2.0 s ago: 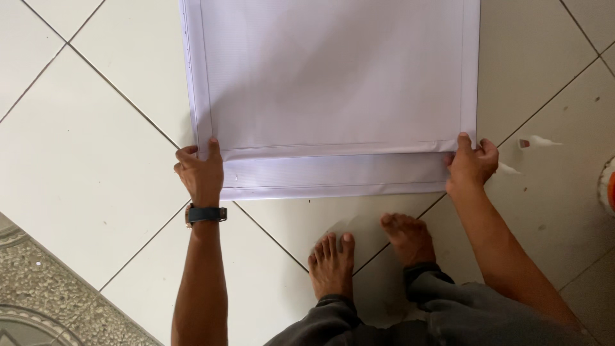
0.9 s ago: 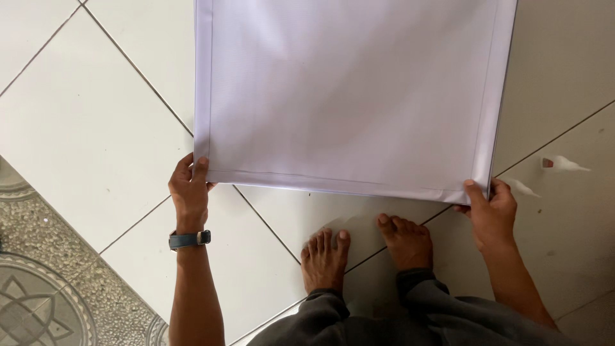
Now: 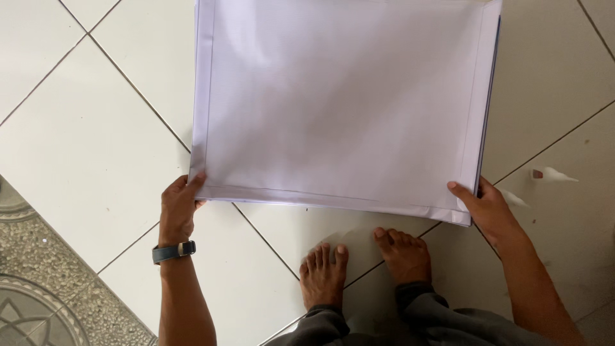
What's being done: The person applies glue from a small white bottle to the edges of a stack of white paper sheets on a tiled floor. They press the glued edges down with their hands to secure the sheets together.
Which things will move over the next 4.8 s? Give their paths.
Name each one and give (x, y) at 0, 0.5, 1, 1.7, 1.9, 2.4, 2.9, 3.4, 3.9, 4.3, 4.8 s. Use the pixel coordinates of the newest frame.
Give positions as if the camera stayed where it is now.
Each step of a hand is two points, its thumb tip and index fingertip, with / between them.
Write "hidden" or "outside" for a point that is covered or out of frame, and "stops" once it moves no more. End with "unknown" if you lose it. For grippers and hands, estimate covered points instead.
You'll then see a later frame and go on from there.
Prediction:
stack of white paper sheets: (342, 104) (304, 93) (281, 135) (291, 130) (315, 119) (326, 103) (321, 105) (320, 112) (318, 106) (303, 105) (337, 114)
left hand: (201, 174)/(208, 180) (333, 191)/(326, 205) (282, 245)/(277, 226) (219, 228)/(207, 202) (201, 152)/(183, 121) (241, 207)/(195, 213) (241, 214)/(240, 218) (277, 246)/(327, 232) (337, 261)/(336, 248) (334, 261)/(335, 247) (331, 261)/(333, 248)
right hand: (451, 183)/(454, 175) (365, 203)/(365, 200) (437, 130)/(422, 125) (380, 158)/(381, 155) (368, 191)/(371, 187) (347, 205)/(354, 214) (340, 205)/(339, 210) (336, 200)/(334, 201) (338, 202)/(337, 203) (440, 158)/(443, 157) (439, 208)/(444, 208)

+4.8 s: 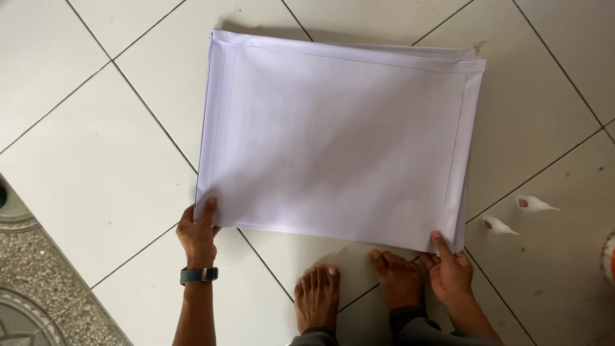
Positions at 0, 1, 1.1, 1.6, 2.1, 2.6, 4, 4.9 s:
stack of white paper sheets: (338, 142) (345, 142) (345, 144) (343, 148) (344, 154) (342, 149) (341, 163) (337, 166)
left hand: (329, 285)/(331, 271) (215, 225)/(205, 213) (217, 226)/(207, 215) (202, 240)/(213, 224) (208, 224)/(214, 221) (206, 224)/(212, 221) (190, 230)/(212, 223) (209, 221)/(210, 219)
right hand: (434, 236)/(440, 235) (449, 247)/(451, 265) (451, 249)/(454, 267) (449, 250)/(459, 250) (463, 253)/(460, 247) (423, 248)/(421, 239) (446, 245)/(439, 240) (446, 242)/(450, 239)

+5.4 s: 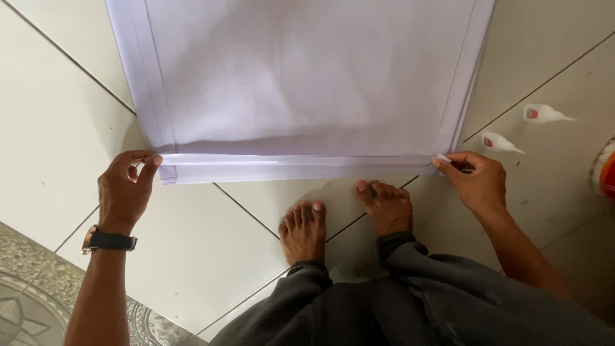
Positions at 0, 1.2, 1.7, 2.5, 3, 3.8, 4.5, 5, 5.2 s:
stack of white paper sheets: (303, 79) (297, 79) (298, 76) (316, 60) (312, 50) (314, 38) (309, 50) (313, 54) (313, 53)
left hand: (156, 159)/(153, 160) (149, 161)/(151, 161) (148, 165)/(151, 165) (145, 160)/(140, 160) (143, 159)/(135, 159) (141, 143)/(133, 155) (136, 126)/(138, 148) stops
right hand: (434, 162)/(441, 161) (430, 164)/(449, 177) (440, 164)/(450, 173) (277, 166)/(267, 166) (185, 180)/(150, 166) (185, 180)/(149, 166) (199, 186)/(161, 171) (236, 186)/(200, 172) (260, 186)/(229, 170)

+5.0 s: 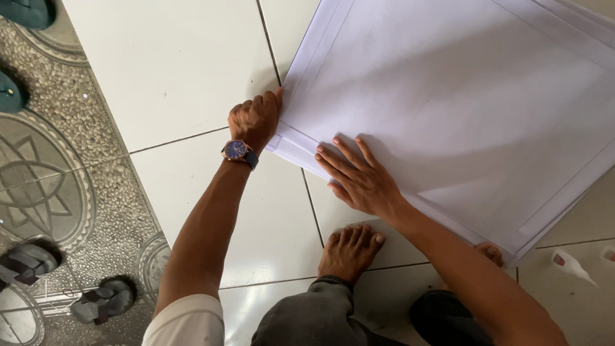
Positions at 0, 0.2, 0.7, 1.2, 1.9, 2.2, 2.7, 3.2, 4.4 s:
stack of white paper sheets: (447, 111) (446, 110) (442, 125) (411, 125) (401, 124) (409, 120) (435, 126) (442, 116) (437, 119)
small white glue bottle: (570, 264) (570, 264) (570, 264) (570, 264) (570, 264) (570, 264) (576, 265) (382, 156) (313, 143)
left hand: (280, 92)/(268, 111) (281, 90)/(269, 111) (285, 89)/(271, 108) (276, 89)/(262, 112) (263, 91)/(252, 116) (264, 93)/(256, 113) (253, 98)/(259, 99) (263, 136)/(273, 133) (261, 134)/(268, 131)
right hand: (331, 183)/(314, 157) (353, 194)/(338, 168) (419, 227)/(405, 201) (482, 272)/(471, 235) (522, 291)/(510, 257) (519, 292)/(516, 265) (566, 258)/(577, 257) (385, 165)/(382, 138) (321, 155)/(315, 144)

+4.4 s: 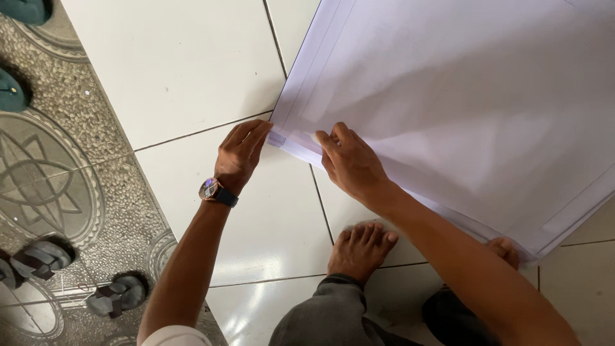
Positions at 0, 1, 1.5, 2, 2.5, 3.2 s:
small white glue bottle: (319, 138) (423, 189) (442, 172) (382, 117) (372, 113) (370, 116)
left hand: (265, 131)/(271, 127) (269, 127)/(275, 125) (273, 118)/(273, 120) (273, 116)/(268, 117) (269, 114)/(270, 115) (277, 95)/(273, 116)
right hand: (328, 151)/(321, 140) (428, 201)/(421, 190) (433, 179)/(436, 164) (376, 122)/(383, 111) (369, 120)/(373, 110) (370, 122)/(374, 111)

